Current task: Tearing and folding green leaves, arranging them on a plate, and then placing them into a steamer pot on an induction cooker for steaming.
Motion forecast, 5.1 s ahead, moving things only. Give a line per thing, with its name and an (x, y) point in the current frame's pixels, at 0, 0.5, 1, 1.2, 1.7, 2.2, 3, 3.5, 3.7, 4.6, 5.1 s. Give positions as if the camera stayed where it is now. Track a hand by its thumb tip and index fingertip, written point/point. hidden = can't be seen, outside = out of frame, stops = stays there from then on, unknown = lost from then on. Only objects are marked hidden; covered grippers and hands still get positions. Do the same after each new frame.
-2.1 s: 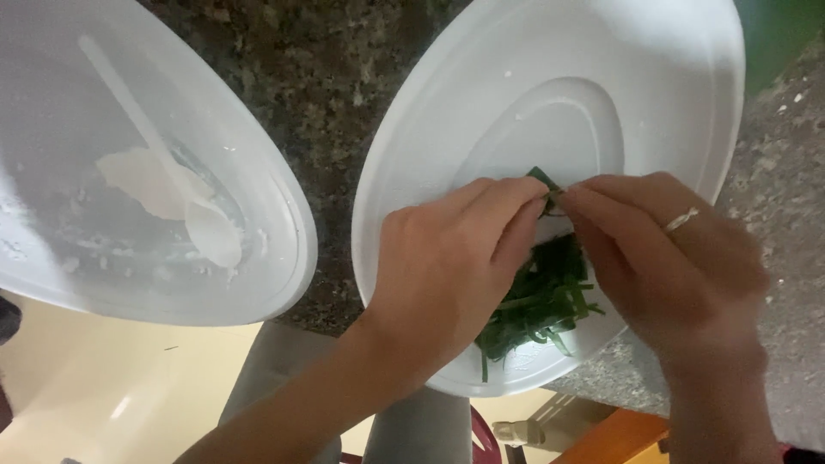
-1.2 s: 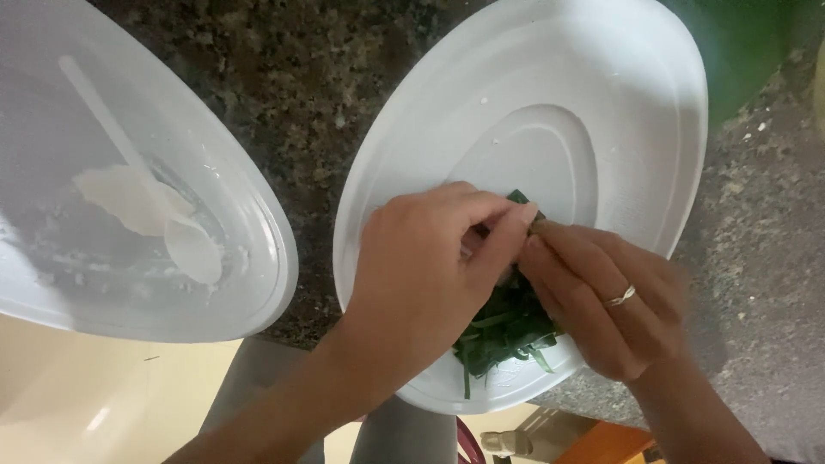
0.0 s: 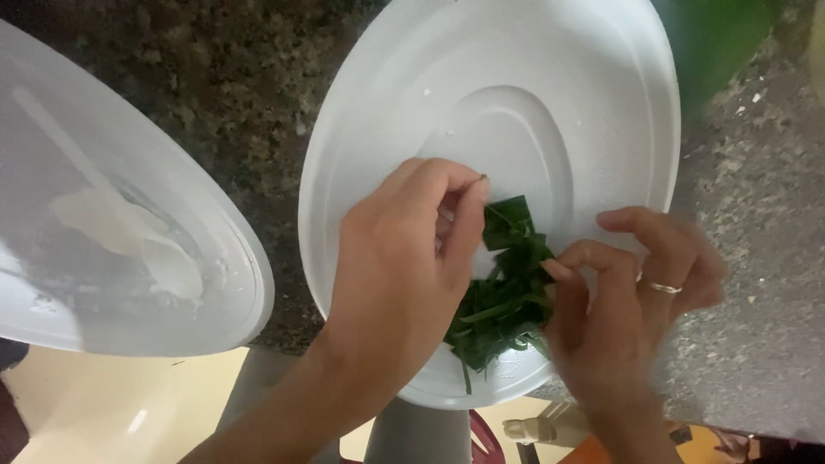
white oval plate: (490, 174) (490, 174) (490, 174) (490, 174) (490, 174) (490, 174) (490, 174) (490, 174) (490, 174) (490, 197) (492, 320)
folded green leaf packet with tie: (508, 222) (514, 222) (510, 225) (508, 215) (504, 213) (502, 213) (513, 220) (519, 278) (519, 278) (517, 229) hidden
pile of green leaf packets: (496, 314) (496, 314) (496, 314) (496, 314) (496, 314) (496, 314) (496, 314) (496, 314) (496, 314) (489, 273) (501, 361)
left hand: (478, 189)/(474, 208) (477, 188)/(477, 198) (489, 191)/(484, 199) (480, 189)/(474, 202) (467, 180)/(464, 194) (464, 177)/(460, 195) (486, 204)/(454, 152) (412, 314)/(402, 283) (391, 345)/(374, 355) (377, 336)/(359, 352) (354, 422)/(358, 396)
right hand: (576, 251)/(570, 264) (550, 237)/(558, 252) (533, 222)/(542, 228) (540, 220)/(544, 231) (545, 213)/(547, 225) (537, 229)/(542, 229) (555, 221)/(555, 233) (535, 306)/(548, 325) (496, 351)/(539, 337) (578, 318)/(646, 284) (637, 381)/(624, 372)

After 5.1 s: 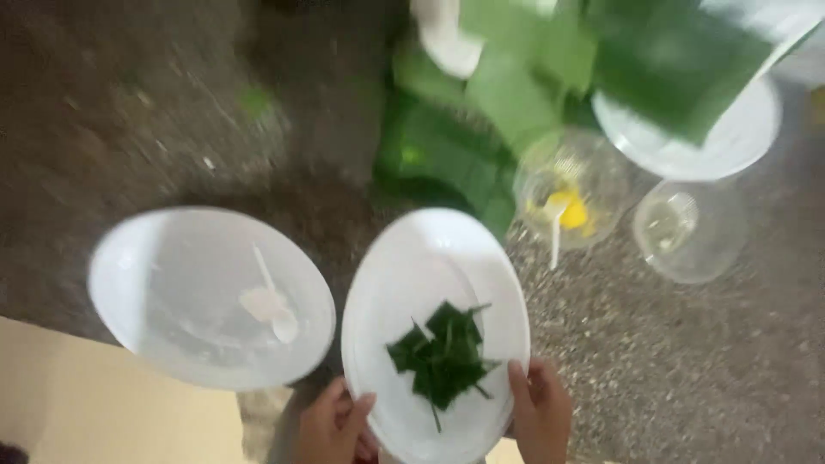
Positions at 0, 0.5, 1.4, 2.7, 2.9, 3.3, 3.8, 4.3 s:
white oval plate: (436, 339) (471, 363) (415, 387) outside outside outside outside outside
pile of green leaf packets: (441, 356) (473, 389) (416, 433) outside outside outside outside outside
left hand: (371, 397)/(372, 392) (372, 407)/(378, 397) outside outside outside outside outside outside
right hand: (515, 366)/(514, 370) (563, 410)/(563, 427) (531, 386)/(532, 383) outside outside outside outside outside

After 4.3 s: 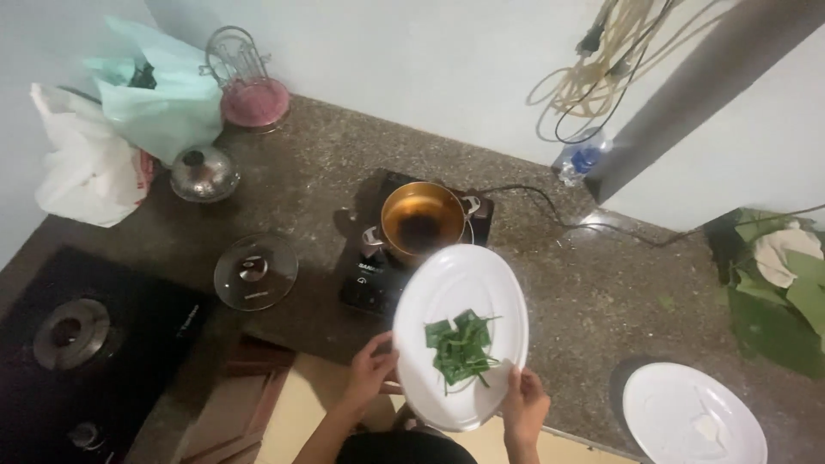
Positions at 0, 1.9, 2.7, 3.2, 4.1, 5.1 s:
white oval plate: (460, 336) (522, 326) stops
pile of green leaf packets: (460, 348) hidden (496, 283) stops
folding metal steamer basket: (204, 174) (213, 177) (307, 168) (417, 222) (422, 226) (423, 226)
left hand: (398, 354)/(395, 336) (214, 167)/(212, 174) (300, 173)/(293, 181) (417, 240)/(417, 239) (420, 232)/(412, 232) (397, 225)/(382, 227)

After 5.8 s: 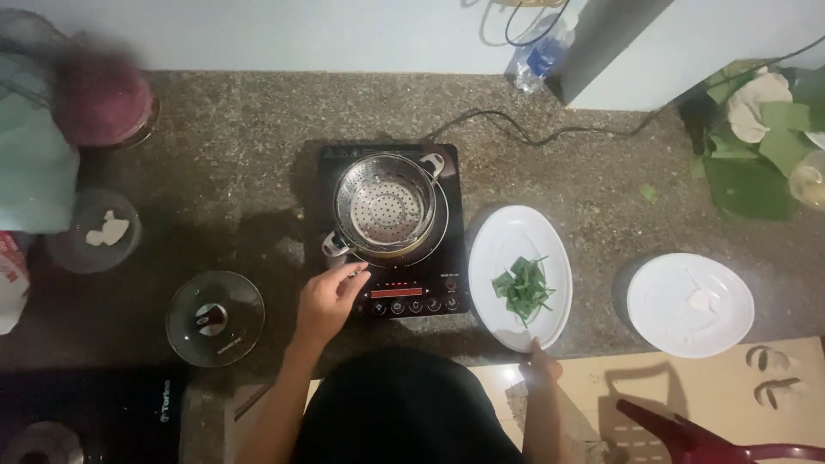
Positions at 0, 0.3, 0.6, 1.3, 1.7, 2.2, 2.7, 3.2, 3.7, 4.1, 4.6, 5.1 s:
white oval plate: (520, 278) (522, 267) (549, 220) (483, 205) (486, 194) (498, 182) (562, 193) (527, 237) stops
pile of green leaf packets: (523, 287) (525, 276) (550, 230) (441, 201) (390, 201) (376, 208) (376, 208) (376, 208) (376, 208) hidden hidden hidden
left hand: (365, 277)/(366, 267) (360, 290)/(362, 280) (358, 291)/(362, 279) (355, 303)/(359, 289) (351, 301)/(355, 287) (347, 306)/(350, 290) (325, 239)/(324, 222) (339, 228)/(343, 205) (356, 223)/(353, 208) (364, 225)/(361, 217) (313, 279)/(311, 274) (234, 318)/(206, 317)
right hand: (519, 353)/(533, 336) (541, 326)/(550, 331) (591, 290)/(595, 295) (557, 229)/(557, 217) (563, 211)/(565, 193) (580, 199)/(581, 209) (570, 273)/(574, 273) (537, 297)/(536, 309) (478, 259)/(496, 253) (465, 268)/(469, 253) (462, 299)/(463, 290) (478, 294)/(481, 287)

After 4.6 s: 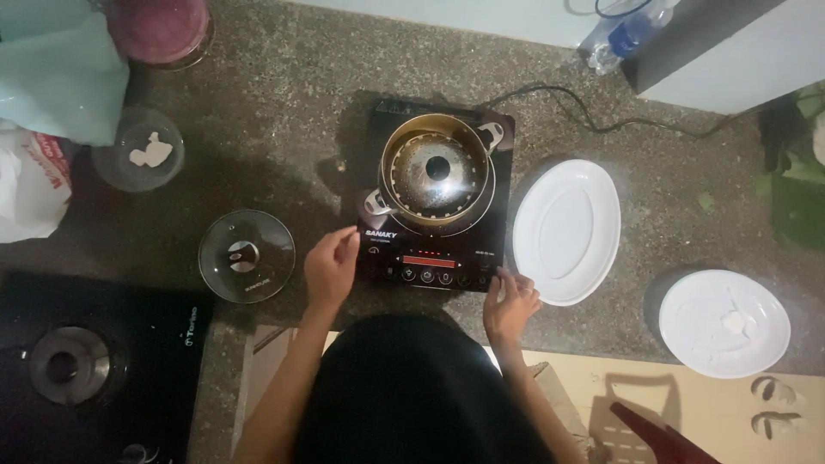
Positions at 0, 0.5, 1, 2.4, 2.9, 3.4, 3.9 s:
glass pot lid: (246, 255) (246, 260) (244, 257) (426, 170) (437, 171) stops
left hand: (357, 235)/(354, 230) (267, 260)/(241, 254) (257, 252)/(234, 252) (451, 163)/(429, 161) (463, 167)/(443, 166) (463, 142)/(423, 132) (405, 156)/(389, 136)
right hand: (495, 281)/(499, 272) (512, 279)/(516, 273) (513, 294)/(526, 288) (515, 297)/(532, 290) (510, 294)/(527, 285) (485, 281)/(496, 268) (476, 276)/(484, 264)

